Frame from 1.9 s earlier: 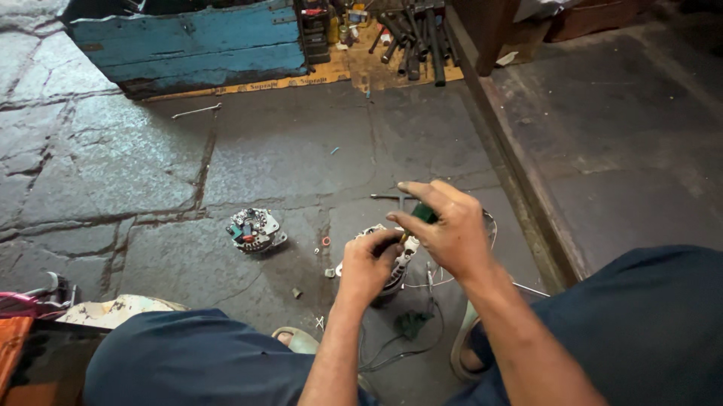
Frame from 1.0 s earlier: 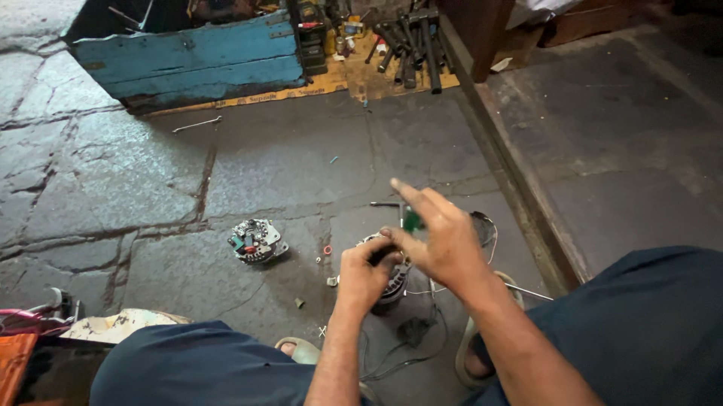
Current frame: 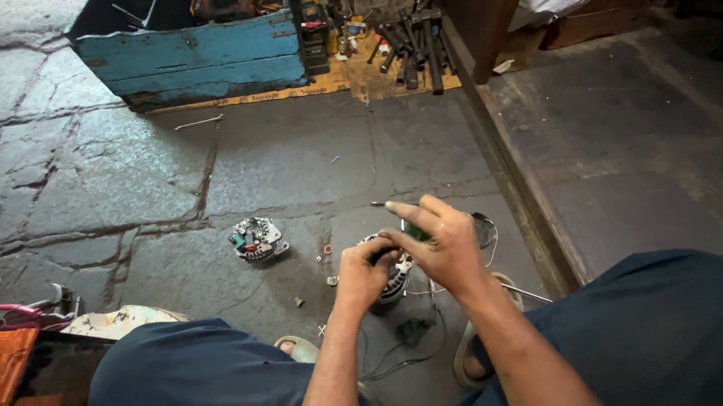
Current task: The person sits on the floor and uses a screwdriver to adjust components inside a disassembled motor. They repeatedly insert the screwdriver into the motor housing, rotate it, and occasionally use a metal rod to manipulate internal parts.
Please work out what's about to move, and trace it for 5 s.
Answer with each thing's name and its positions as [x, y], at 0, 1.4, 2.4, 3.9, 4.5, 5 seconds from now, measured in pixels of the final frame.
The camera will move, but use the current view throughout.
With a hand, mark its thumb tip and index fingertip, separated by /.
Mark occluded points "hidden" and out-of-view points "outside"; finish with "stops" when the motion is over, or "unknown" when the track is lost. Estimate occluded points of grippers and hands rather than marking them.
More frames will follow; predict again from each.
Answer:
green-handled screwdriver: [413, 231] [404, 237] [389, 233] [365, 239] [359, 238] [358, 237]
left hand: [391, 253]/[395, 244] [400, 259]/[401, 247] [374, 251]/[375, 238] [364, 252]/[360, 228] [366, 257]/[349, 210] [358, 246]/[342, 208]
right hand: [389, 235]/[389, 197] [400, 245]/[379, 218] [389, 244]/[385, 189] [368, 238]/[356, 215] [362, 225]/[376, 209] [355, 227]/[351, 213]

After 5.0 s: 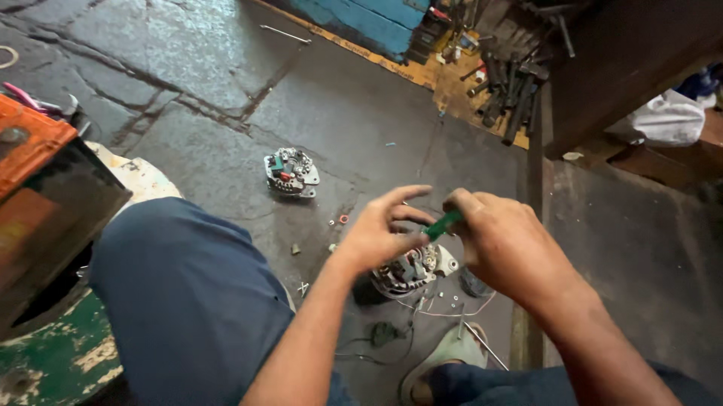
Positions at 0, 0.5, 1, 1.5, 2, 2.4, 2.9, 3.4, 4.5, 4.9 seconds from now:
green-handled screwdriver: [432, 232] [433, 244] [457, 261] [454, 259] [450, 259] [455, 259] [451, 263] [456, 263] [423, 231] [416, 208]
left hand: [416, 239]/[421, 197] [360, 258]/[354, 252] [366, 284]/[359, 286] [368, 248]/[370, 237] [380, 239]/[385, 232] [381, 239]/[388, 233] [382, 239]/[390, 233] [386, 241]/[391, 233] [381, 229]/[386, 222] [421, 235]/[431, 231]
right hand: [453, 224]/[452, 209] [437, 231]/[454, 226] [458, 266]/[490, 254] [463, 235]/[476, 215] [445, 255]/[471, 211] [446, 250]/[483, 205] [461, 261]/[479, 214] [463, 261]/[491, 205] [428, 278]/[407, 245] [451, 278]/[446, 250]

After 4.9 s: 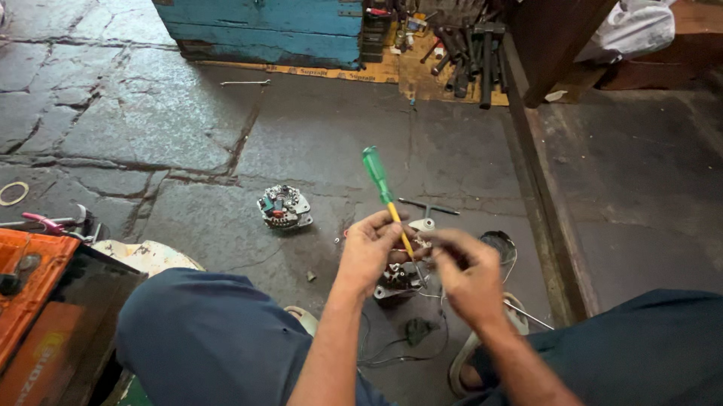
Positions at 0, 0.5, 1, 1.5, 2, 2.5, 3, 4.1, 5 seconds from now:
green-handled screwdriver: [387, 203] [434, 239] [429, 242] [431, 228] [427, 240] [424, 238] [423, 248] [424, 239] [460, 224]
left hand: [400, 226]/[409, 219] [422, 256]/[427, 248] [419, 261]/[422, 251] [418, 260]/[424, 254] [417, 258]/[426, 248] [408, 244]/[413, 233] [372, 247]/[369, 248] stops
right hand: [435, 257]/[420, 234] [448, 234]/[454, 195] [447, 240]/[436, 214] [413, 224]/[449, 231] [430, 228]/[443, 217] [434, 232]/[429, 199] [422, 251]/[410, 207] [434, 239]/[432, 196] [475, 217]/[495, 177]

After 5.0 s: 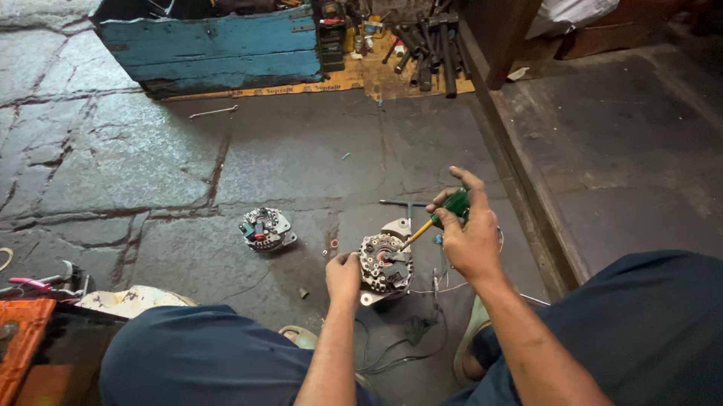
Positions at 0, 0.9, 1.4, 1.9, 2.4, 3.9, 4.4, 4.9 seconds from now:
green-handled screwdriver: [434, 220] [433, 215] [417, 214] [476, 215] [437, 304] [441, 317] stops
steel T-handle socket wrench: [511, 289] [511, 289] [511, 289] [511, 289] [511, 289] [420, 201] [419, 203] [402, 202]
left hand: [354, 255]/[354, 254] [353, 255]/[353, 254] [354, 254]/[352, 254] [354, 254]/[354, 255] [347, 234]/[358, 238] [394, 287]/[398, 239] [392, 284]/[396, 238] [400, 286]/[389, 232]
right hand: [441, 212]/[452, 171] [416, 192]/[437, 179] [405, 200]/[431, 186] [476, 204]/[481, 213] [445, 299]/[455, 310] [441, 185]/[437, 176] [447, 186]/[437, 182] [437, 184]/[419, 176]

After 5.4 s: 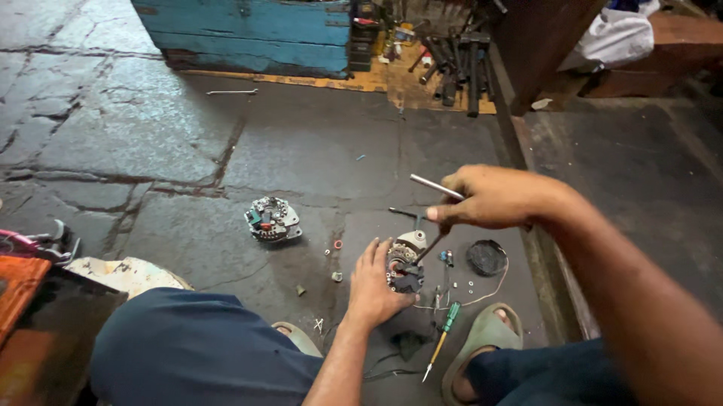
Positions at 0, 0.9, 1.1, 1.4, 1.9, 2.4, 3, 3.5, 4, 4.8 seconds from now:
steel T-handle socket wrench: [441, 231] [447, 234] [463, 239] [476, 225] [438, 272] [438, 273] [400, 257] [388, 265] [401, 249] [422, 225]
left hand: [415, 299]/[386, 237] [417, 300]/[375, 236] [417, 300]/[373, 243] [418, 301]/[376, 243] [417, 303]/[375, 246] [419, 304]/[377, 246] [420, 302]/[376, 245] [417, 303]/[392, 256] [415, 300]/[375, 245] [413, 302]/[375, 247]
right hand: [425, 207]/[438, 225] [468, 162]/[459, 151] [511, 178]/[495, 166] [544, 156]/[517, 143] [466, 223]/[431, 192] [455, 225]/[426, 194] [360, 233]/[340, 210] [343, 269]/[310, 253] [363, 230]/[332, 220] [390, 203]/[374, 190]

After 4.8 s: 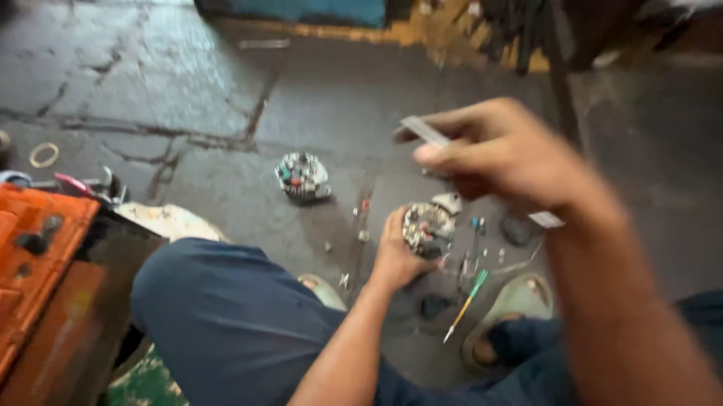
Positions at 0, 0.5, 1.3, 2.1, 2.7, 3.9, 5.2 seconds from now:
steel T-handle socket wrench: [463, 186] [520, 283] [538, 295] stops
small washers and nuts: [502, 256] [502, 256] hidden hidden hidden hidden [413, 247]
left hand: [440, 265]/[406, 207] [435, 262]/[401, 202] [427, 263]/[411, 195] [434, 260]/[414, 195] [433, 262]/[415, 194] [432, 263]/[414, 196] [391, 216]/[435, 214]
right hand: [429, 160]/[412, 146] [525, 257]/[543, 268] [481, 257]/[485, 251] [493, 256]/[505, 259] [493, 251]/[497, 257] [491, 245]/[491, 251] [504, 190]/[484, 199]

